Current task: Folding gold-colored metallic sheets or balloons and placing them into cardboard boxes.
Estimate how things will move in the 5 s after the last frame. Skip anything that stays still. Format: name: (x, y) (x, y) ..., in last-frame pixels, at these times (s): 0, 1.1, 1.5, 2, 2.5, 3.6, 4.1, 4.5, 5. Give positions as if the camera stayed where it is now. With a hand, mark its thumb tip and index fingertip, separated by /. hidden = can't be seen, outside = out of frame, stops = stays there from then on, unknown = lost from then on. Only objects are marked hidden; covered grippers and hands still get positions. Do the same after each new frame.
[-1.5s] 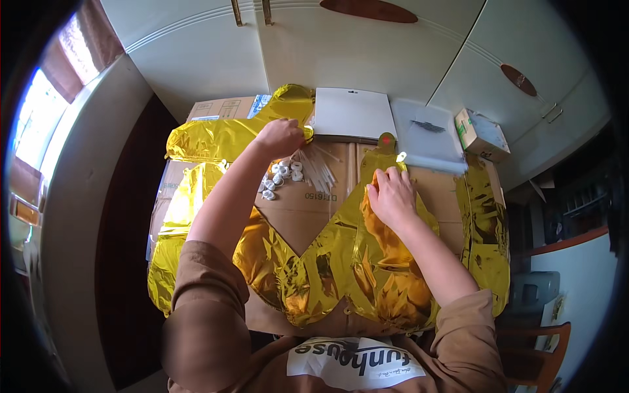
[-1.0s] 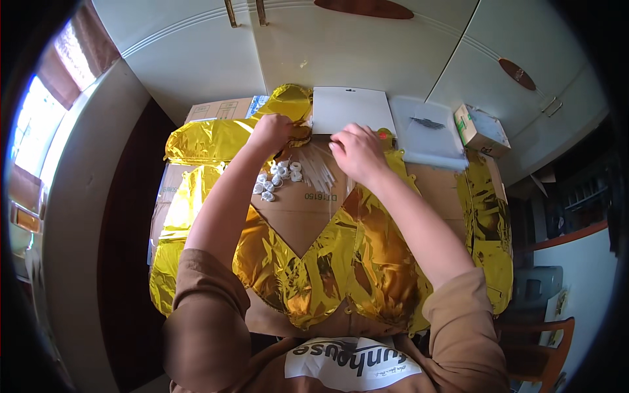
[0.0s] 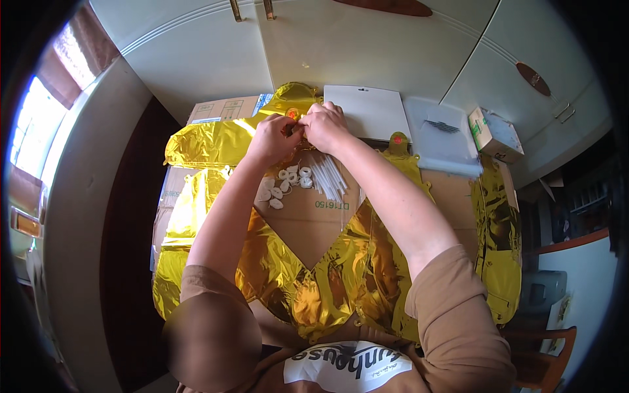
gold foil letter balloon: (239, 138) (228, 102) (95, 129) (247, 103) (457, 203) (399, 247) (397, 238) stops
gold foil letter balloon: hidden (250, 147) (250, 147) (250, 147) (250, 147) (250, 147) (250, 147) (250, 147) (239, 136)
left hand: (294, 132)/(296, 119) (206, 84)/(202, 87) (51, 100)/(53, 99) (244, 49)/outside (333, 260)/(391, 288) (375, 230)/(364, 191) (385, 242)/(379, 223) (265, 144)/(254, 131) (285, 142)/(275, 135)
right hand: (306, 124)/(300, 125) (285, 145)/(291, 133) (285, 145)/(287, 131) (338, 106)/outside (561, 253)/(578, 246) (427, 320)/(429, 318) (422, 327)/(425, 316) (419, 345)/(428, 314) (419, 330)/(429, 301)

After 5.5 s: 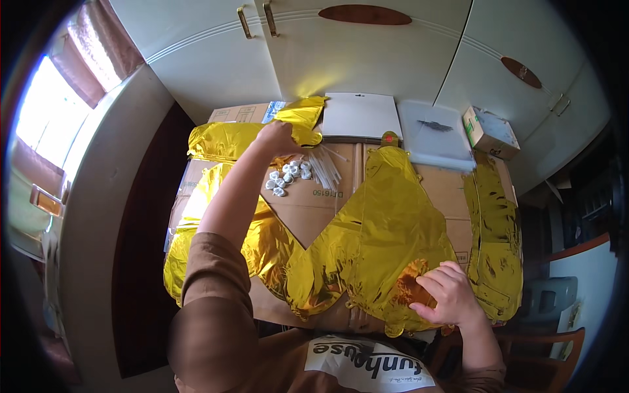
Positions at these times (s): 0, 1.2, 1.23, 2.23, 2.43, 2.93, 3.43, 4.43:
gold foil letter balloon: (251, 138) (251, 128) (251, 128) (252, 139) (249, 138) (255, 136) (265, 139) (265, 139)
left hand: (298, 150)/(287, 139) (297, 127)/(284, 119) (299, 127)/(286, 120) (301, 139)/(283, 130) (291, 142)/(276, 127) (293, 137)/(270, 127) (337, 192)/(334, 172) (383, 267)/(390, 241)
right hand: (413, 306)/(423, 282) (416, 306)/(423, 286) (415, 307)/(423, 287) (416, 308)/(424, 291) (417, 306)/(424, 290) (416, 305)/(422, 291) (417, 301)/(423, 287) (400, 172)/(403, 163)

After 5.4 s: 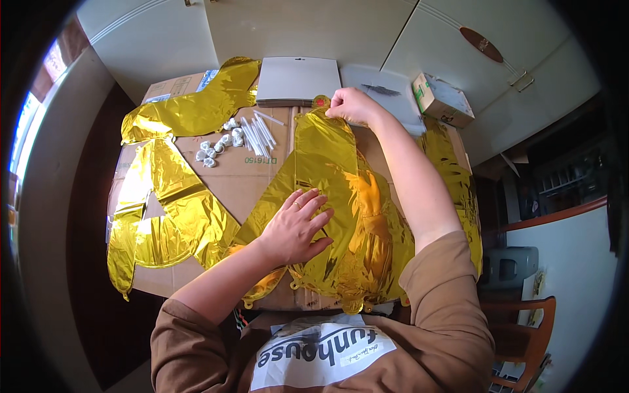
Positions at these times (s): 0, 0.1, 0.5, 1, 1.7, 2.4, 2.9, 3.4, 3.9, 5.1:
gold foil letter balloon: (332, 192) (333, 192) (332, 194) (334, 207) (330, 212) (340, 226) (333, 227) (328, 227) (328, 224) (333, 232)
stack of wide gold foil balloons: (334, 221) (334, 221) (334, 221) (334, 221) (334, 221) (334, 221) (334, 221) (334, 221) (334, 221) (339, 276)
left hand: (328, 240)/(331, 211) (328, 239)/(332, 211) (328, 239)/(331, 211) (328, 239)/(333, 209) (321, 225)/(327, 200) (301, 262)/(302, 229) (293, 268)/(295, 242) (290, 249)/(295, 226) (282, 248)/(290, 232) (285, 262)/(292, 246)
right hand: (327, 116)/(333, 111) (328, 118)/(332, 113) (338, 121)/(338, 114) (335, 177)/(337, 164) (338, 179)/(338, 164) (398, 306)/(403, 308) (381, 302)/(376, 293) (376, 301)/(374, 293) (366, 307)/(366, 288) (381, 297)/(375, 301)

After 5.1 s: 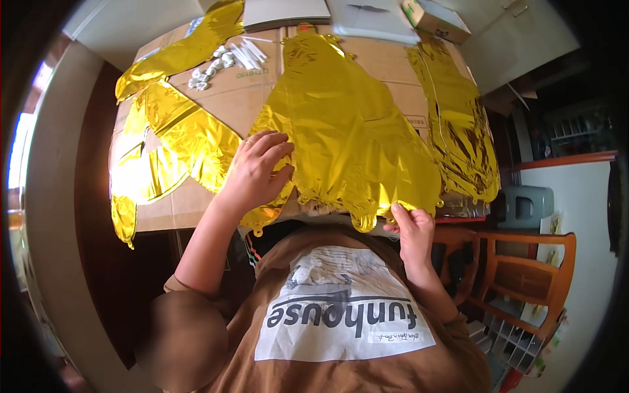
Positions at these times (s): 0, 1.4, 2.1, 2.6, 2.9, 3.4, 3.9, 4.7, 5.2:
stack of wide gold foil balloons: (336, 145) (339, 146) (338, 147) (339, 144) (343, 144) (342, 144) (339, 144) (354, 140) (384, 133)
left hand: (286, 167)/(290, 147) (309, 151)/(313, 120) (294, 146)/(292, 113) (297, 146)/(293, 112) (300, 147)/(291, 119) (297, 148)/(287, 122) (314, 143)/(309, 117) (319, 159)/(326, 131) (311, 147)/(327, 128)
right hand: (395, 202)/(389, 208) (404, 193)/(394, 194) (401, 195)/(393, 197) (402, 194)/(396, 199) (403, 196)/(397, 202) (403, 193)/(397, 200) (400, 193)/(394, 196) (401, 193)/(398, 195) (343, 225)/(356, 190)

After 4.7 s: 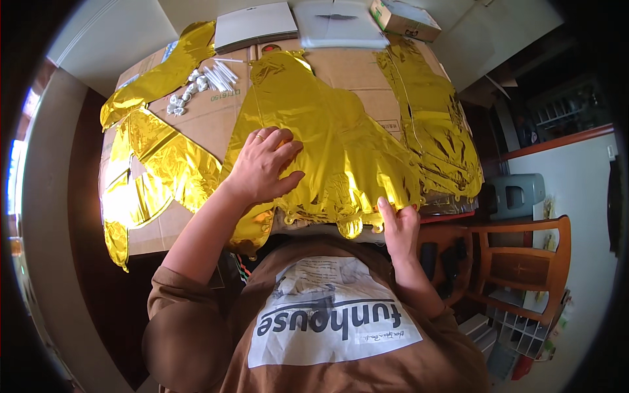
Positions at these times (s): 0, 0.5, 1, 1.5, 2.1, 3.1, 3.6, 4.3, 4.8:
gold foil letter balloon: (313, 138) (304, 136) (304, 135) (303, 133) (306, 133) (302, 128) (303, 134) stops
stack of wide gold foil balloons: (324, 152) (351, 147) stops
left hand: (296, 173)/(299, 146) (287, 162)/(300, 143) (283, 163)/(300, 143) (279, 164)/(301, 142) (277, 164)/(300, 142) (324, 176)/(337, 163) (332, 183)/(345, 167) stops
right hand: (379, 199)/(377, 201) (322, 236)/(332, 200) (340, 189)/(338, 165) (351, 184)/(342, 161) (352, 204)/(345, 183) (346, 205)/(340, 187) (371, 225)/(359, 214) (366, 236)/(371, 218) (351, 220)/(349, 220)

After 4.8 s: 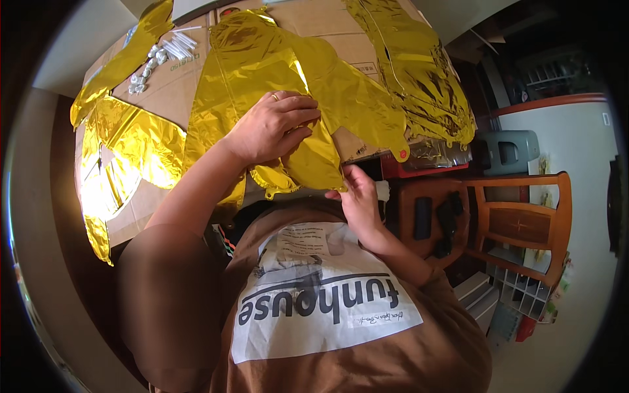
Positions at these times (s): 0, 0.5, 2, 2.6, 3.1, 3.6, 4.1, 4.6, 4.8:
gold foil letter balloon: (267, 86) (266, 84) (272, 97) (277, 93) (279, 94) (274, 91) (271, 91) stops
left hand: (305, 130)/(316, 113) (306, 128)/(318, 114) (257, 129)/(255, 110) (316, 147)/(319, 129) (318, 154)/(328, 134) (312, 160)/(320, 133) (309, 167)/(321, 136) (311, 164)/(323, 130) (309, 160)/(323, 127)
right hand: (333, 173)/(330, 174) (330, 183)/(343, 168) (333, 175)/(330, 158) (369, 142)/(370, 140) (366, 147)/(370, 141) (327, 183)/(324, 155) (341, 152)/(334, 130) (338, 160)/(330, 138) (337, 161)/(330, 138)

